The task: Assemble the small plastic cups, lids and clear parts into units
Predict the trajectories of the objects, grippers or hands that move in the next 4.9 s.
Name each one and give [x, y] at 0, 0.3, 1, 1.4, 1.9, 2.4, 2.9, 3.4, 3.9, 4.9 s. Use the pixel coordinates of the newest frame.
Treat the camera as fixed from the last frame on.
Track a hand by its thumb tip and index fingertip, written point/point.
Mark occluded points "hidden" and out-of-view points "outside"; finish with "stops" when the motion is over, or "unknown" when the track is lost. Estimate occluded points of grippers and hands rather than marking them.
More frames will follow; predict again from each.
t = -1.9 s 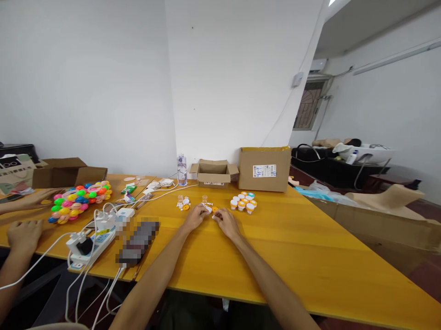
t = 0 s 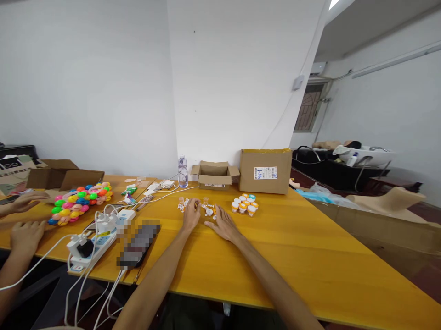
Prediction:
cluster of small lidded plastic cups: [245, 204] [245, 204] [245, 204] [245, 204] [251, 202] [252, 203] [250, 211] [253, 212] [262, 216] [264, 214]
round white plastic insert: [209, 213] [209, 212] [202, 208] [205, 205] [206, 208] stops
left hand: [198, 204]/[201, 204] [196, 201]/[198, 201] [196, 201]/[197, 201] [200, 204]/[200, 202] [206, 212]/[204, 204] [210, 215]/[207, 203] [220, 214]/[214, 201] [216, 208]/[213, 203] [214, 206]/[213, 203] [208, 203]/[205, 195]
right hand: [205, 224]/[212, 207] [201, 220]/[210, 202] [200, 208]/[205, 196] [204, 202]/[208, 191] [226, 204]/[227, 201] [233, 210]/[235, 207] [233, 201]/[237, 195] [238, 203]/[240, 200] [252, 209]/[250, 208] [262, 225]/[256, 215]

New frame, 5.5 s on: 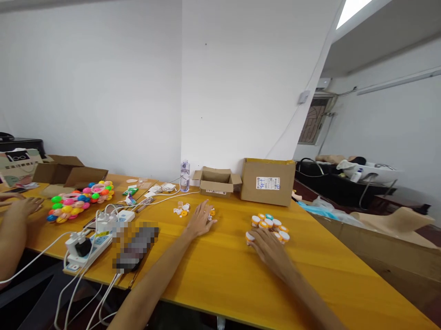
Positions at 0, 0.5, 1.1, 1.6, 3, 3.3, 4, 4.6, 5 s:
orange plastic cup lid: [250, 236] [225, 221] [225, 228] [225, 232] stops
small clear plastic cup: [249, 241] [225, 227] [231, 230] [230, 234] stops
left hand: [213, 221]/[213, 207] [223, 234]/[223, 224] [227, 234]/[223, 230] [225, 229]/[221, 232] [225, 231]/[224, 227] [223, 228]/[220, 232] [223, 229]/[224, 230] [223, 230]/[221, 230] [223, 228]/[221, 233]
right hand: [250, 241]/[245, 236] [221, 224]/[222, 221] [220, 235]/[223, 229] [217, 237]/[221, 232] stops

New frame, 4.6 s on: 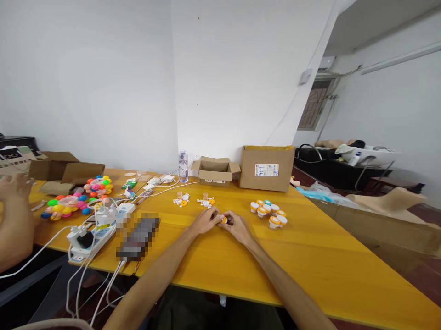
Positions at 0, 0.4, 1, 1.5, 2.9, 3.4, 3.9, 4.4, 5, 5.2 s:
orange plastic cup lid: [224, 220] [224, 220] [225, 218] [231, 212] [223, 219] [215, 221] [208, 219] stops
small clear plastic cup: [229, 220] [229, 220] [230, 219] [235, 214] [224, 223] [218, 223] [219, 214] [225, 203] stops
white plastic cap piece: hidden hidden hidden [227, 208] [222, 217] [216, 220] [210, 217] [212, 217] stops
left hand: [223, 217]/[220, 218] [222, 216]/[220, 220] [213, 203]/[212, 211] [217, 214]/[215, 217] [226, 224]/[224, 216] [220, 227]/[219, 224] [212, 223]/[211, 223] [212, 224]/[212, 222] [212, 220]/[213, 219] [213, 220]/[214, 218]
right hand: [216, 224]/[220, 220] [216, 224]/[220, 220] [218, 222]/[222, 217] [223, 212]/[227, 210] [220, 223]/[223, 218] [215, 232]/[218, 223] [219, 217]/[217, 210] [225, 205]/[223, 198] [221, 218]/[219, 213] [214, 214]/[213, 214]

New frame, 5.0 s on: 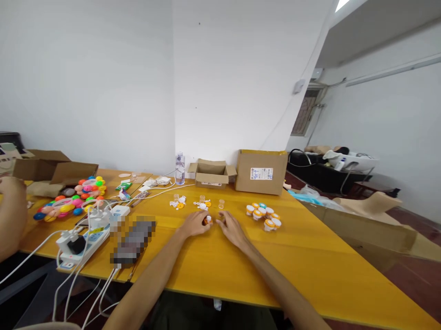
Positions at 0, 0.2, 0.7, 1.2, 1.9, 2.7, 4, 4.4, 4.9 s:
white plastic cap piece: [209, 218] [210, 217] [211, 217] [212, 218] [210, 217] [221, 213] stops
left hand: [209, 223]/[210, 222] [210, 223]/[211, 221] [211, 225]/[209, 222] [212, 227]/[210, 224] [213, 225]/[210, 222] [204, 221]/[206, 218] [216, 214]/[215, 215] stops
right hand: [218, 221]/[215, 216] [211, 217]/[210, 217] [209, 220]/[207, 220] [211, 220]/[208, 221] [213, 222]/[207, 221] [219, 214]/[216, 211] [215, 215]/[215, 216] [216, 213]/[216, 222] [218, 212]/[217, 223]

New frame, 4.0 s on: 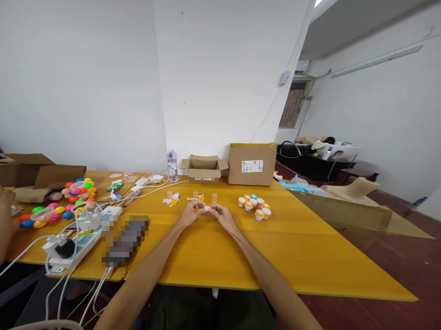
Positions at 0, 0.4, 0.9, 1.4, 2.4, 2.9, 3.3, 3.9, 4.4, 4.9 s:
white plastic cap piece: [207, 209] [208, 209] [210, 209] [211, 209] [216, 203] [209, 208] stops
right hand: [207, 210]/[208, 211] [209, 208]/[209, 216] [210, 207]/[210, 218] [213, 203]/[213, 216] [215, 201]/[215, 208] [210, 207]/[209, 213] [206, 211]/[205, 211] [208, 211]/[208, 214] [209, 210]/[209, 218] [212, 205]/[211, 216]

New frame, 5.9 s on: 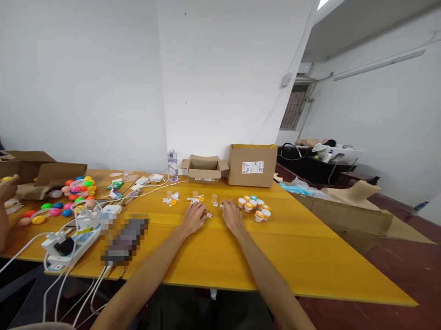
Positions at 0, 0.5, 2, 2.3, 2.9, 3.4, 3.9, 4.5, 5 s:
orange plastic cup lid: hidden hidden [197, 214] [200, 214] [200, 214] [200, 214] [201, 214] [202, 214] [209, 213]
white plastic cap piece: [209, 215] [209, 215] [199, 206] hidden hidden hidden hidden hidden hidden
left hand: [207, 216]/[208, 215] [206, 217]/[208, 217] [197, 217]/[202, 213] [201, 218]/[204, 215] [204, 219]/[205, 214] [201, 218]/[204, 216] [203, 218]/[205, 215] [203, 220]/[204, 216] [200, 219]/[204, 215]
right hand: [222, 208]/[218, 205] [219, 208]/[212, 206] [222, 208]/[219, 208] [221, 208]/[219, 208] [222, 209]/[218, 209] [215, 210]/[210, 209] [204, 216]/[199, 219] [205, 215]/[202, 220] [212, 214]/[209, 217]

